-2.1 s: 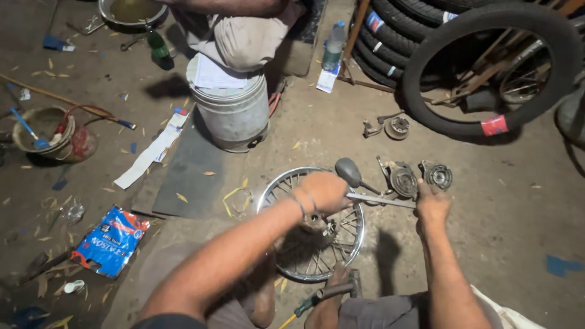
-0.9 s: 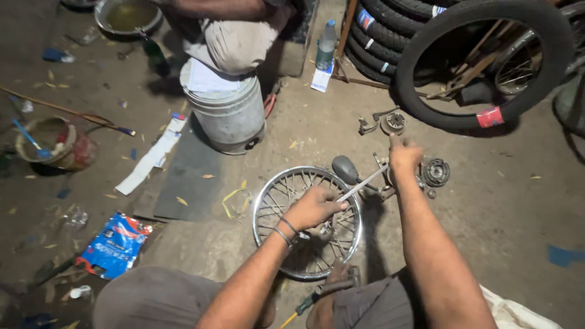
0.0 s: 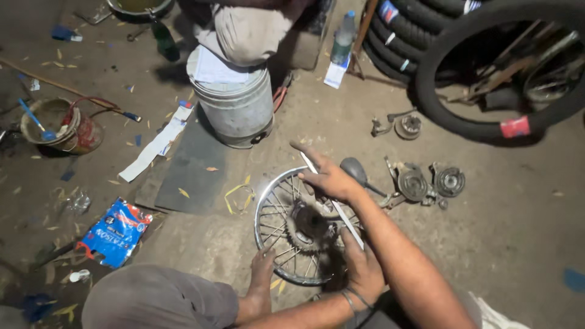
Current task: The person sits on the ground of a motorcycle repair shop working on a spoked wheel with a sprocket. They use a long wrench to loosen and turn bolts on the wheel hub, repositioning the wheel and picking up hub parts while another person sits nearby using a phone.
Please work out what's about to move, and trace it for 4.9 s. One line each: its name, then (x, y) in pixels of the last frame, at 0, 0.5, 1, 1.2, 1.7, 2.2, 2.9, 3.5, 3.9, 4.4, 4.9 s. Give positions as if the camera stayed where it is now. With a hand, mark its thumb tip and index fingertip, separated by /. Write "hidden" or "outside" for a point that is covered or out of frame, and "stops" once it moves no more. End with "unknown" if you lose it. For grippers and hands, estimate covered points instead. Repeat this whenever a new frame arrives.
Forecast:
long metal T-handle socket wrench: (335, 205) (350, 224) (345, 187) (346, 199) (342, 207) (367, 218) (358, 200) (351, 201) (361, 208) (353, 201) (349, 199)
left hand: (368, 232)/(360, 224) (348, 205)/(343, 187) (345, 161)/(323, 160) (322, 204)/(302, 199) (302, 219)/(299, 213) (383, 202)/(386, 178) (338, 209)/(325, 198) (323, 209)/(316, 202) (324, 210)/(324, 190) (355, 183)/(348, 172) (353, 175)/(336, 171)
right hand: (306, 179)/(301, 149) (321, 187)/(316, 163) (359, 210)/(365, 204) (383, 172)/(389, 173) (367, 180)/(403, 182) (356, 194)/(364, 171) (397, 190)/(394, 179) (371, 180)/(381, 184) (332, 187)/(335, 177) (341, 237)/(363, 211) (349, 236)/(367, 215)

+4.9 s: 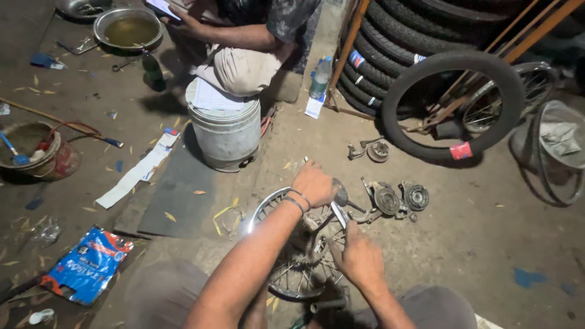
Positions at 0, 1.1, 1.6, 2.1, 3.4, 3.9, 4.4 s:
long metal T-handle socket wrench: (336, 211) (340, 215) (344, 210) (361, 217) (353, 216) (346, 211) (344, 215)
left hand: (339, 189)/(324, 187) (339, 233)/(326, 240) (347, 247)/(338, 247) (384, 243)/(380, 228) (332, 224)/(329, 218) (331, 223)/(331, 217) (353, 242)/(352, 239)
right hand: (339, 245)/(353, 225) (347, 185)/(347, 174) (355, 182)/(365, 168) (337, 182)/(335, 169) (382, 183)/(389, 193) (367, 182)/(377, 194) (343, 172)/(354, 155)

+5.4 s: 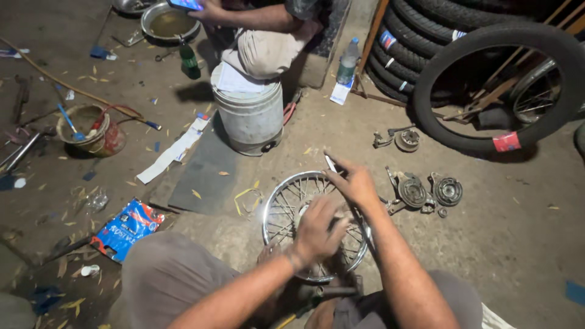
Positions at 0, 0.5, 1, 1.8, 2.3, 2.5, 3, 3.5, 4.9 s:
long metal T-handle socket wrench: (356, 212) (365, 193) (349, 201) (359, 205) (363, 200) (356, 198) (365, 205) (381, 203) (366, 202)
left hand: (344, 221)/(341, 204) (385, 178)/(370, 171) (322, 210)/(323, 205) (353, 239)/(355, 239) (362, 235)/(359, 233) (363, 230)/(364, 226) (349, 193)/(348, 202) (385, 173)/(386, 168) (354, 195)/(339, 192)
right hand: (329, 177)/(330, 161) (355, 220)/(377, 204) (374, 191)/(376, 179) (370, 164)/(385, 146) (361, 180)/(385, 158) (348, 183)/(364, 155) (354, 186)/(363, 159) (370, 233)/(386, 203) (385, 176)/(383, 180)

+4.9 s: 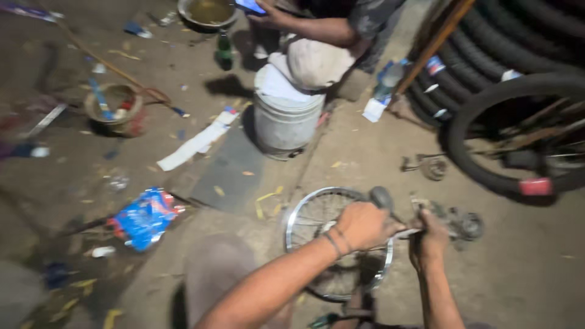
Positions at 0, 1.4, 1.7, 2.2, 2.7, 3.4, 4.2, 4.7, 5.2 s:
long metal T-handle socket wrench: (404, 234) (401, 225) (394, 225) (400, 227) (415, 227) (401, 220) (405, 231) (401, 223) (397, 227)
left hand: (397, 228)/(380, 220) (364, 220)/(359, 220) (371, 231)/(354, 227) (418, 205)/(413, 195) (410, 229)/(398, 208) (382, 214)/(370, 206) (419, 209)/(419, 185) (396, 203)/(382, 190) (369, 229)/(356, 226)
right hand: (424, 209)/(420, 213) (436, 221)/(436, 221) (415, 209)/(407, 216) (381, 253)/(402, 226) (448, 256)/(443, 249) (456, 231)/(462, 229) (389, 207)/(387, 205) (417, 257)/(417, 231) (418, 230)/(428, 224)

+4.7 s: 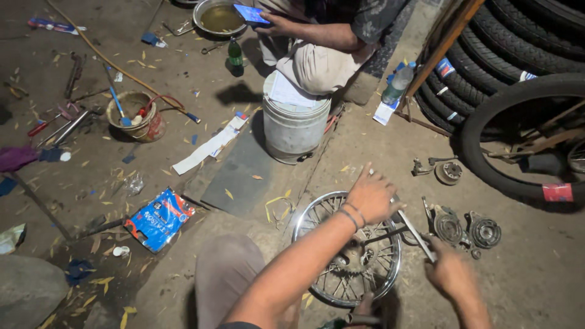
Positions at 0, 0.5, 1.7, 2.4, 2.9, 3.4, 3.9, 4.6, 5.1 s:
long metal T-handle socket wrench: (409, 228) (406, 231) (412, 228) (420, 228) (412, 248) (416, 228) (420, 255) (414, 251) (420, 248)
left hand: (403, 207)/(390, 193) (376, 233)/(363, 229) (412, 225)/(394, 203) (407, 244)/(393, 233) (416, 269)/(415, 238) (412, 236)/(414, 234) (411, 257)/(420, 249) (409, 254)/(413, 243) (405, 254)/(412, 250)
right hand: (427, 262)/(427, 236) (428, 235)/(439, 229) (419, 241)/(415, 225) (404, 229)/(406, 221) (421, 224)/(429, 206) (444, 239)/(454, 245) (439, 254)/(441, 264) (404, 238)/(408, 239) (429, 245)/(439, 251)

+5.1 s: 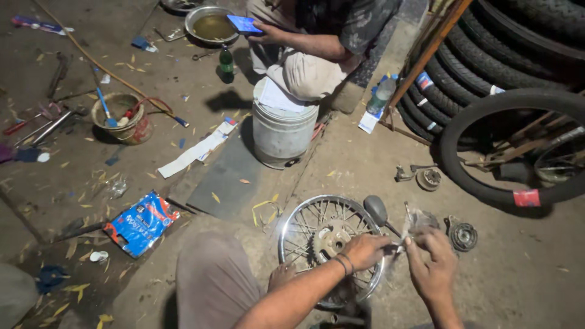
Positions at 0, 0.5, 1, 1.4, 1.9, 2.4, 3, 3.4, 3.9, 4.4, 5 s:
long metal T-handle socket wrench: (400, 245) (377, 260) (392, 256) (415, 270) (417, 268) (420, 269) (377, 263) (380, 257) (384, 250) (382, 245) (396, 249)
left hand: (387, 252)/(393, 248) (378, 261)/(381, 256) (326, 242)/(325, 240) (316, 250)/(317, 245) (317, 258)/(316, 252) (317, 258)/(318, 253) (349, 269)/(345, 258) (340, 221)/(341, 216) (406, 220)/(395, 216) (390, 222)/(372, 222) (390, 223)/(372, 222)
right hand: (409, 240)/(418, 245) (386, 268)/(387, 254) (405, 269)/(409, 254) (423, 273)/(424, 274) (421, 268)/(421, 270) (427, 271)/(425, 271) (391, 272)/(391, 268) unknown

